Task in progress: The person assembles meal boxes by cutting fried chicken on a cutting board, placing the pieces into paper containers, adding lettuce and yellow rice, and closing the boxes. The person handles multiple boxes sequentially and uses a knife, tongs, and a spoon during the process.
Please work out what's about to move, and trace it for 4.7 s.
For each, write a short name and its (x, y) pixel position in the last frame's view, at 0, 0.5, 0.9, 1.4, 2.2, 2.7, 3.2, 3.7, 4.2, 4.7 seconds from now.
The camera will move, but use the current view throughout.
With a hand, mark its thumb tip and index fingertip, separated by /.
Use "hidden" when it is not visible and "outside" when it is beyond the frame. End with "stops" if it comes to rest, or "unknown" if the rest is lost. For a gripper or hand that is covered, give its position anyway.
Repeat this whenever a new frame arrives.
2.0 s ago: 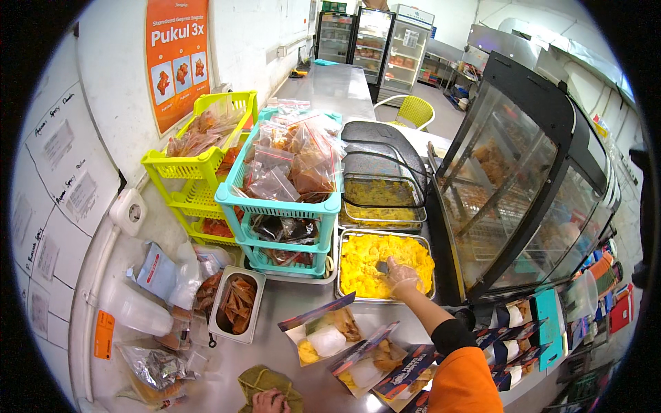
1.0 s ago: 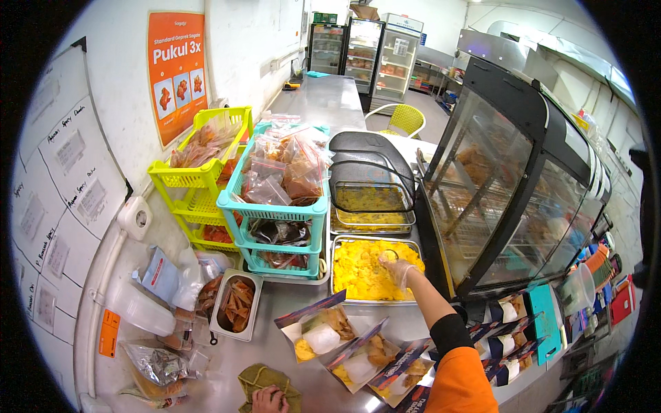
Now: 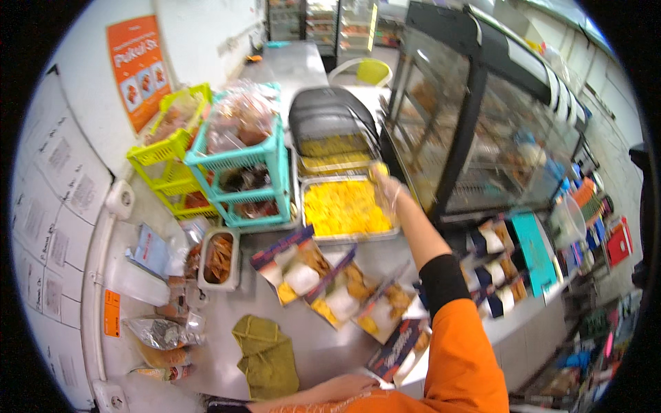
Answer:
small dark scoop cup: (378, 171) (459, 315) (373, 362) (368, 367) (395, 205) (368, 214) (369, 204) (358, 206) (357, 198) (372, 179)
left hand: (369, 395)/(375, 388) (369, 375)/(381, 368) (349, 376)/(359, 374) (344, 379)/(354, 377) (290, 350)/(288, 345) (282, 356)/(278, 351) (281, 355)/(279, 349) (282, 353)/(278, 348) (282, 354)/(279, 349) (278, 349)/(277, 345)
right hand: (372, 168)/(371, 182) (457, 314)/(456, 327) (374, 375)/(384, 356) (371, 382)/(379, 361) (386, 214)/(403, 200) (366, 218)/(378, 208) (358, 209)/(377, 200) (345, 211)/(354, 201) (347, 196)/(362, 207) (368, 174)/(376, 196)

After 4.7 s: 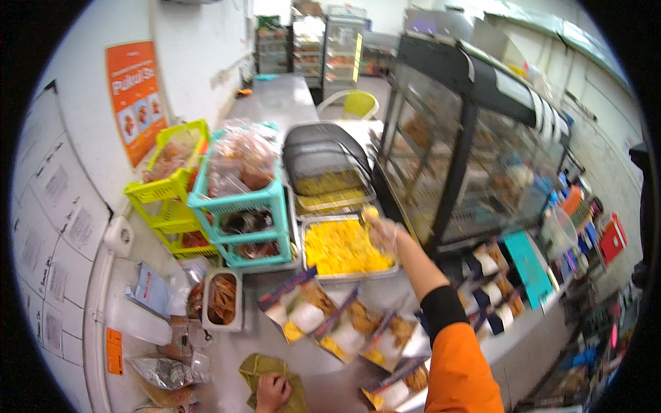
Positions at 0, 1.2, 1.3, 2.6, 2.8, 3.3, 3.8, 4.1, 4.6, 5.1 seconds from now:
small dark scoop cup: (370, 216) (442, 350) (443, 349) (374, 229) (371, 239) (364, 232) (372, 236) (441, 275) (430, 311) (425, 316)
left hand: (285, 384)/(284, 381) (431, 374)/(435, 366) (431, 375)/(435, 367) (353, 406)/(355, 401) (349, 404)/(351, 399) (362, 408)/(363, 405) (396, 395)/(398, 387) (429, 352)/(429, 343) (413, 339)/(413, 335) (411, 344)/(411, 336)
right hand: (365, 212)/(374, 232) (440, 362)/(449, 341) (440, 362)/(449, 342) (370, 242)/(375, 225) (375, 241)/(374, 234) (357, 237)/(365, 234) (371, 228)/(371, 241) (435, 273)/(440, 283) (430, 323)/(437, 313) (434, 331)/(430, 307)

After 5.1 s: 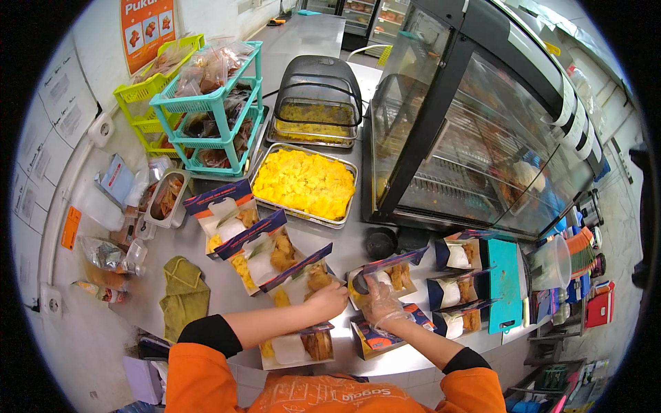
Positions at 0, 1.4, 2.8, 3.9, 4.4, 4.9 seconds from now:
small dark scoop cup: (362, 283) (320, 204) (320, 174) (441, 317) (459, 322) (333, 174)
left hand: (336, 307)/(340, 299) (219, 336)/(219, 323) (228, 326)/(231, 312) (417, 337)/(426, 330) (413, 343)/(426, 333) (325, 367)/(331, 347)
right hand: (365, 304)/(370, 275) (322, 213)/(326, 199) (310, 173)/(319, 186) (442, 329)/(454, 315) (453, 331)/(459, 321) (332, 188)/(345, 165)

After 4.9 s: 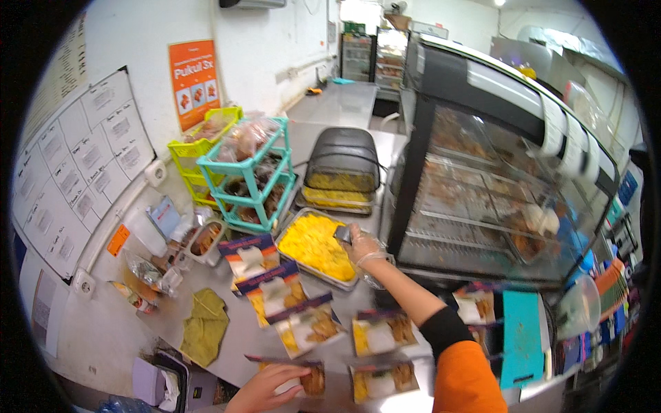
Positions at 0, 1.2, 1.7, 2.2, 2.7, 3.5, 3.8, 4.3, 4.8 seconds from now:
small dark scoop cup: (343, 234) (338, 245) (335, 235) (342, 229) (472, 304) (440, 338) (435, 339) (450, 330) (320, 234)
left hand: (303, 390)/(311, 373) (231, 361)/(232, 351) (238, 358)/(242, 347) (274, 354)/(286, 343) (419, 362)/(427, 365) (404, 355)/(410, 359) (395, 358)/(410, 362) (408, 358)/(419, 363) (283, 366)/(305, 349)
right hand: (341, 246)/(354, 226) (332, 253)/(344, 240) (334, 228)/(334, 241) (335, 229)/(340, 239) (462, 316)/(467, 322) (443, 353)/(449, 335) (433, 364)/(441, 337) (445, 338)/(455, 325) (318, 251)/(323, 231)

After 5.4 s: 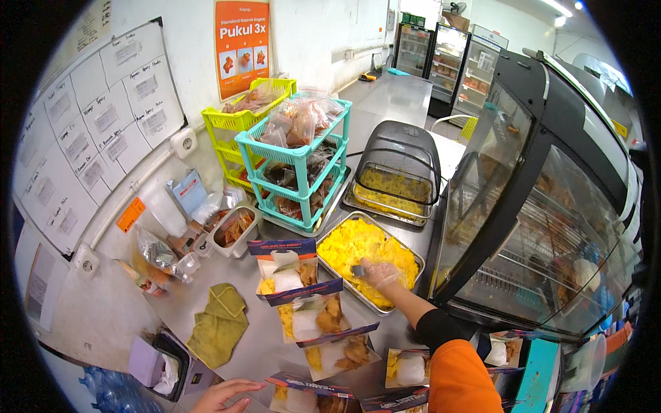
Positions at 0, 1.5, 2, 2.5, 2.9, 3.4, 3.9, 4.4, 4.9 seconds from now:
small dark scoop cup: (359, 271) (389, 253) (396, 249) (525, 332) (493, 339) (487, 337) (483, 339) (504, 337) (379, 259)
left hand: (248, 403)/(257, 388) (303, 401)/(322, 389) (357, 396)/(379, 387) (458, 361)/(464, 363) (462, 353)/(471, 351) (446, 361)/(459, 351) (447, 362)/(462, 350) (452, 368)/(464, 359) (358, 347)/(385, 317)
right hand: (360, 275)/(367, 267) (381, 251)/(393, 254) (395, 242)/(392, 252) (517, 334)/(512, 339) (494, 346)/(502, 338) (479, 361)/(494, 333) (476, 363)/(493, 334) (500, 356)/(510, 328) (380, 266)/(393, 244)

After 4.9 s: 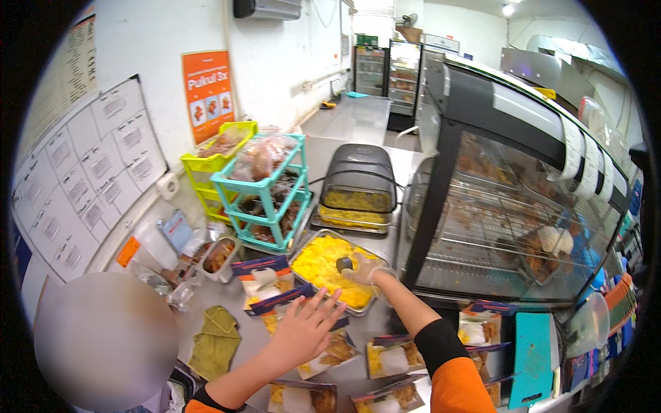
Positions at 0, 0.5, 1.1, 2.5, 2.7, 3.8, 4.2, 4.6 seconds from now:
small dark scoop cup: (345, 265) (328, 273) stops
clear plastic packets of brown sauce: hidden hidden hidden (206, 245) (209, 267) (237, 305) (278, 313) (309, 336)
left hand: (329, 335)/(344, 304) (371, 290)/(352, 255) (343, 256)/(339, 237) (196, 229)/(222, 224) (211, 267)/(221, 264) (238, 308)/(243, 294) (274, 326)/(278, 302) (299, 338)/(310, 318)
right hand: (346, 270)/(356, 251) (361, 242)/(369, 244) (348, 244)/(355, 231) (202, 223)/(201, 218) (227, 250)/(228, 244) (280, 306)/(283, 293) (280, 322)/(283, 312) (310, 349)/(315, 341)

